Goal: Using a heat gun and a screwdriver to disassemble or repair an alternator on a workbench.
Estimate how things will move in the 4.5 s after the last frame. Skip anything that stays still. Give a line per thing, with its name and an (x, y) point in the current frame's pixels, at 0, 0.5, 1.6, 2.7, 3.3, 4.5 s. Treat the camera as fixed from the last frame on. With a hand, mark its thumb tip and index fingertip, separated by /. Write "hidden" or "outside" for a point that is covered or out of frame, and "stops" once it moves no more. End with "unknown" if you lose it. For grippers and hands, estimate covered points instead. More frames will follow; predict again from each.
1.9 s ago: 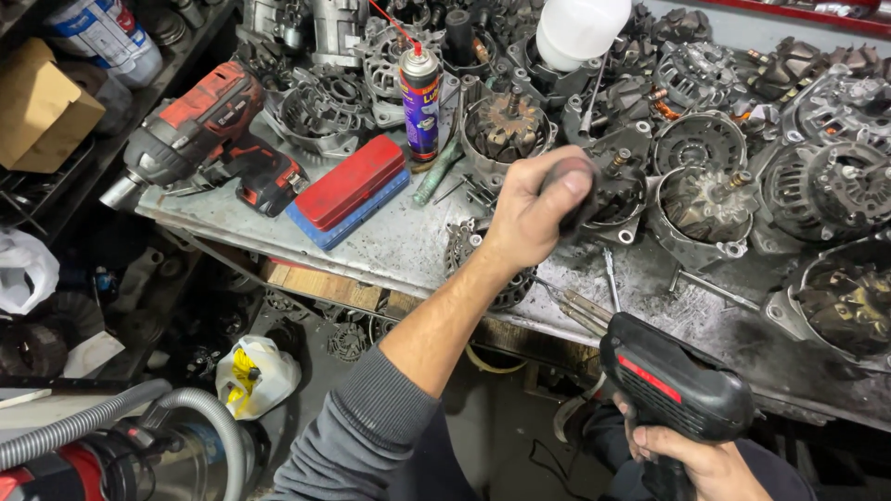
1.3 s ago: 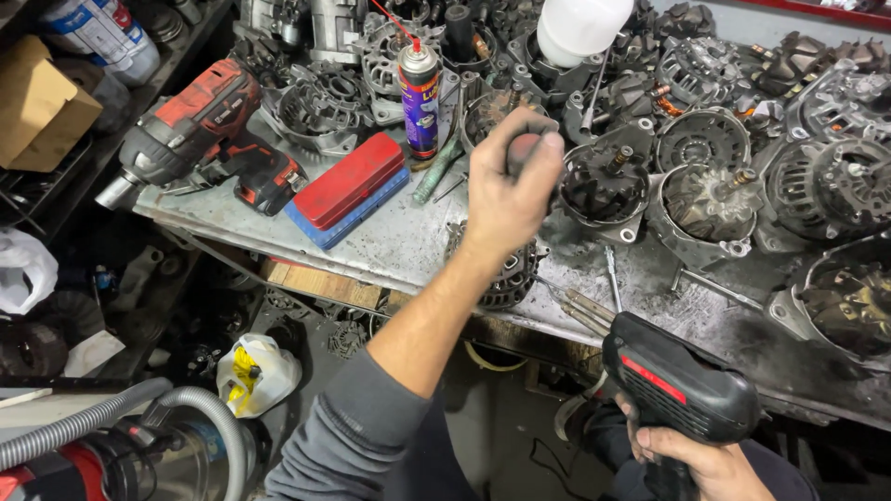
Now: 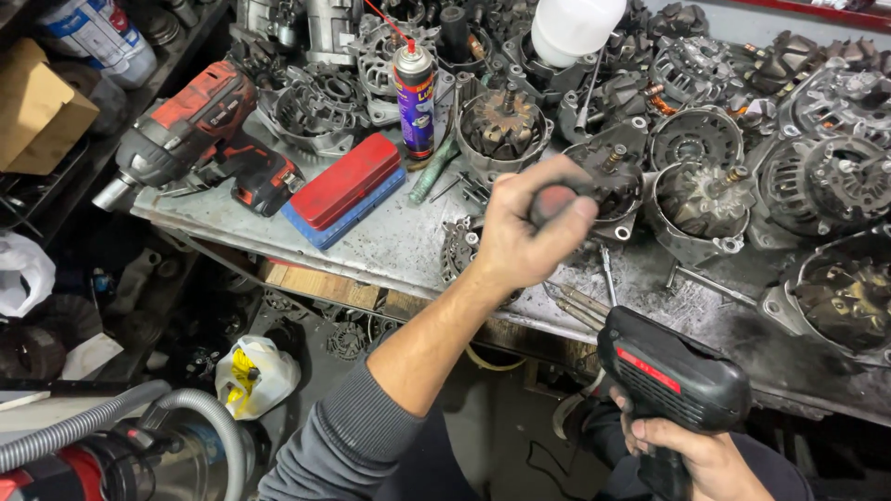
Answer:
black-handled screwdriver: (551, 212) (521, 200) (508, 189) (569, 227) (588, 223) (431, 279)
left hand: (586, 209)/(590, 199) (551, 191)/(553, 183) (535, 179)/(542, 171) (601, 215)/(590, 194) (624, 229)/(628, 221) (399, 288)/(386, 271)

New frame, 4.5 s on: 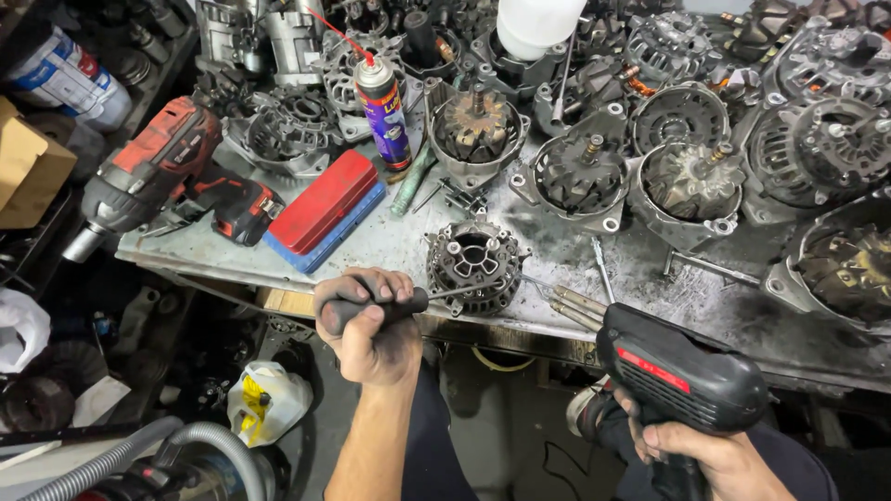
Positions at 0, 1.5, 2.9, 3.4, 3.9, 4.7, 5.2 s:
black soldering gun with red label: (675, 376) (664, 375) (666, 374) (666, 371) (664, 369) (658, 370) (658, 374)
black-handled screwdriver: (406, 303) (461, 381) (450, 377) (455, 375) (459, 376) (453, 376) (446, 370)
left hand: (375, 316)/(359, 300) (463, 425)/(445, 386) (446, 424)/(439, 389) (447, 423)/(441, 388) (457, 419)/(453, 396) (451, 422)/(443, 390) (445, 411)/(431, 379)
right hand: (653, 441)/(625, 373) (647, 438)/(619, 388) (647, 437)/(624, 357) (647, 435)/(619, 375) (648, 435)/(622, 369) (640, 434)/(615, 389) (640, 435)/(616, 376)

